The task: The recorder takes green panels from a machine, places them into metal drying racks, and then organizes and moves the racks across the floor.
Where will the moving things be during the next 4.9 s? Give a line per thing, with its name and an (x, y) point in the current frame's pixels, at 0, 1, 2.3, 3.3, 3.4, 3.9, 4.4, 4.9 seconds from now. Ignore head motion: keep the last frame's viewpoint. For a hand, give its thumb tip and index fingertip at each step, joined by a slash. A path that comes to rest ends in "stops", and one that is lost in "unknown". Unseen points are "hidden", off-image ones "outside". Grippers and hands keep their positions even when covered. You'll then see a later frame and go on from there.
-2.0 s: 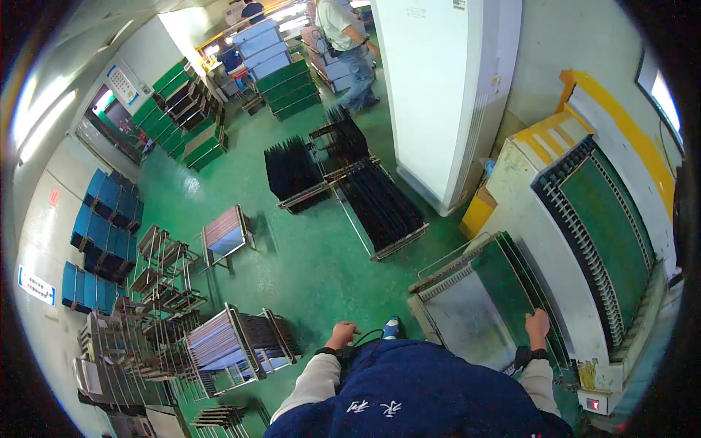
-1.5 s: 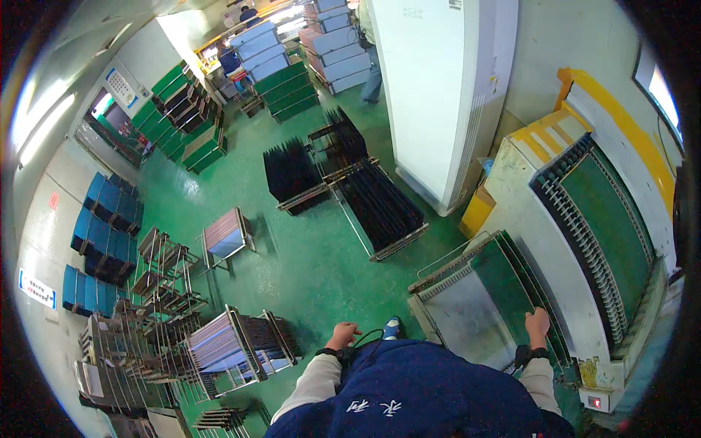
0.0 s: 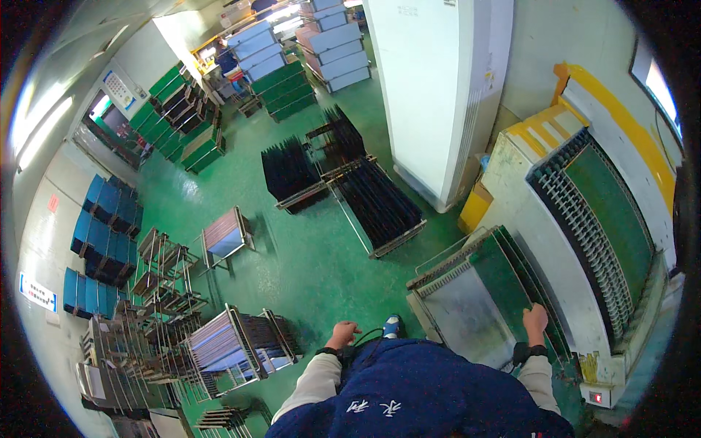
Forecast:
green circuit board panel: (505, 285) (591, 254) (607, 268) (612, 269) (613, 268) (613, 266) (605, 236) (605, 236)
green circuit board panel: (525, 281) (525, 281) (525, 281) (525, 281) (525, 281) (525, 281) (549, 297) (527, 285)
left hand: (355, 325)/(357, 324) (362, 320)/(365, 319) (363, 314)/(362, 313) (352, 302)/(354, 307) (351, 302)/(353, 307) (348, 305)/(350, 310) (362, 316)/(364, 318) (363, 323)/(364, 318)
right hand: (526, 311)/(534, 308) (593, 312)/(594, 309) (569, 292)/(559, 292) (577, 276)/(567, 275) (579, 276)/(569, 275) (579, 275)/(568, 274) (535, 301)/(540, 298) (526, 306)/(531, 305)

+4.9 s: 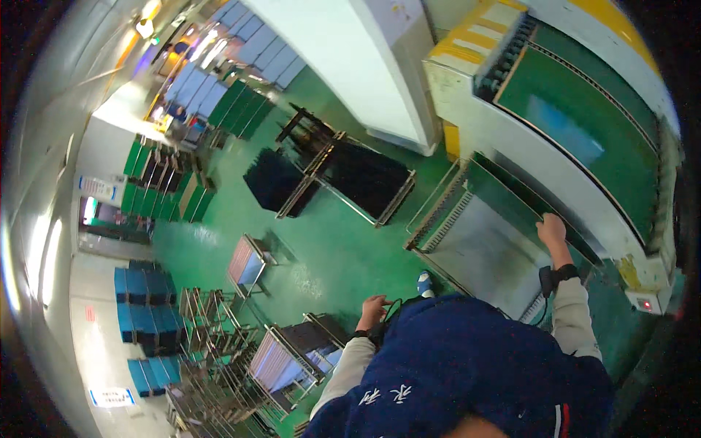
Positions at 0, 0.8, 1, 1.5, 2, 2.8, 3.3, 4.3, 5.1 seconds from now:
green circuit board panel: (520, 208) (514, 201) (515, 200) (516, 203) (518, 205) (513, 204) (534, 183) (581, 179) (577, 170)
right hand: (537, 224)/(543, 220) (544, 218)/(552, 208) (545, 218)/(551, 211) (544, 219)/(552, 210) (546, 215)/(552, 207) (544, 220)/(550, 212) (580, 218)/(590, 210) (579, 233)/(575, 233) (567, 217)/(555, 219)

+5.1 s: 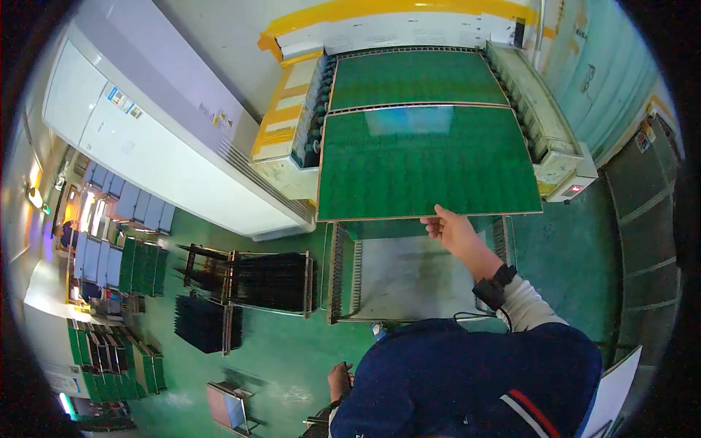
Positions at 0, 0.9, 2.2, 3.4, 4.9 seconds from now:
green circuit board panel: (425, 162) (431, 155) (422, 141) (401, 124) (401, 124)
right hand: (439, 206)/(431, 216) (440, 196)/(433, 204) (435, 178)/(429, 187) (419, 203)/(424, 199) (424, 217)/(428, 214)

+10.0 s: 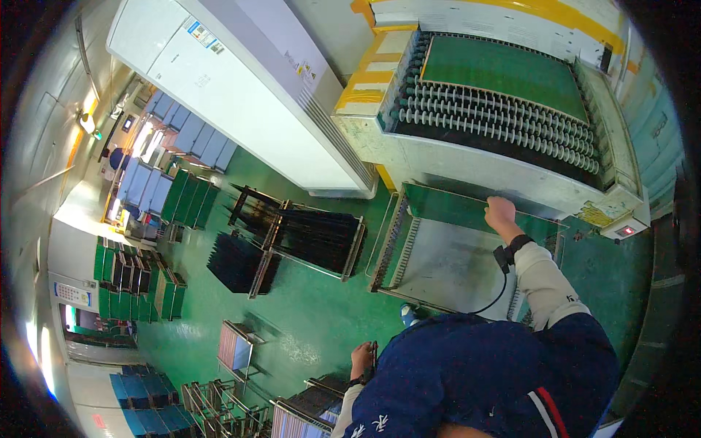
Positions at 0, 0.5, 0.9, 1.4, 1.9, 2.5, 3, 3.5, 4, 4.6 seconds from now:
green circuit board panel: (475, 211) (479, 212) (482, 212) (516, 115) (499, 128) (501, 125) (504, 123) (487, 111) stops
left hand: (371, 346)/(370, 343) (371, 342)/(373, 341) (375, 344)/(375, 342) (371, 335)/(374, 333) (370, 339)/(371, 337) (370, 340)/(371, 339) (370, 342)/(371, 339) (349, 339)/(350, 336) (410, 311)/(403, 318) (428, 308)/(419, 311)
right hand: (487, 210)/(491, 207) (489, 211)/(494, 208) (490, 208)/(494, 204) (566, 158)/(566, 148) (522, 170)/(520, 172) (510, 165)/(503, 174) (511, 159)/(505, 168) (508, 167)/(500, 178) (468, 208)/(472, 212) (455, 195)/(462, 194)

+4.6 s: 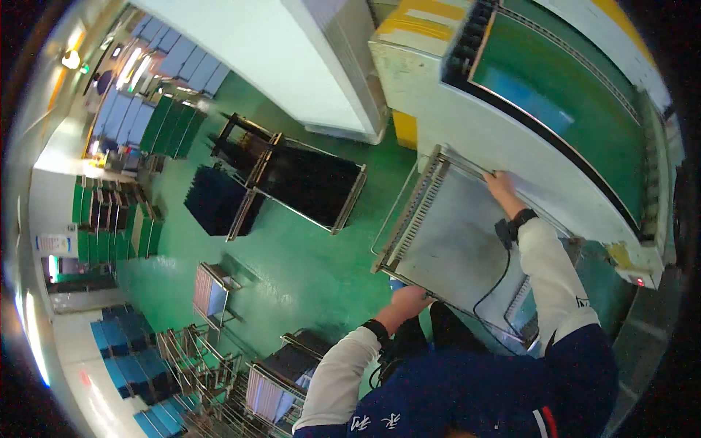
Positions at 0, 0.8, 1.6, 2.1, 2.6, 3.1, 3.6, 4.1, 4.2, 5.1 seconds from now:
slotted metal drying rack: (473, 246) (462, 249) (473, 243) (466, 265) (438, 281) (321, 371) outside outside outside outside
left hand: (433, 298)/(421, 299) (426, 301)/(429, 312) (401, 227)/(385, 219) (390, 256)/(384, 262) (349, 321)/(352, 321) (298, 419)/(306, 416) outside outside outside outside
right hand: (483, 172)/(489, 172) (488, 179)/(487, 177) (567, 240)/(576, 228) (539, 270)/(543, 264) (492, 238)/(495, 229) (383, 246)/(385, 233) (245, 379)/(260, 378) outside outside outside

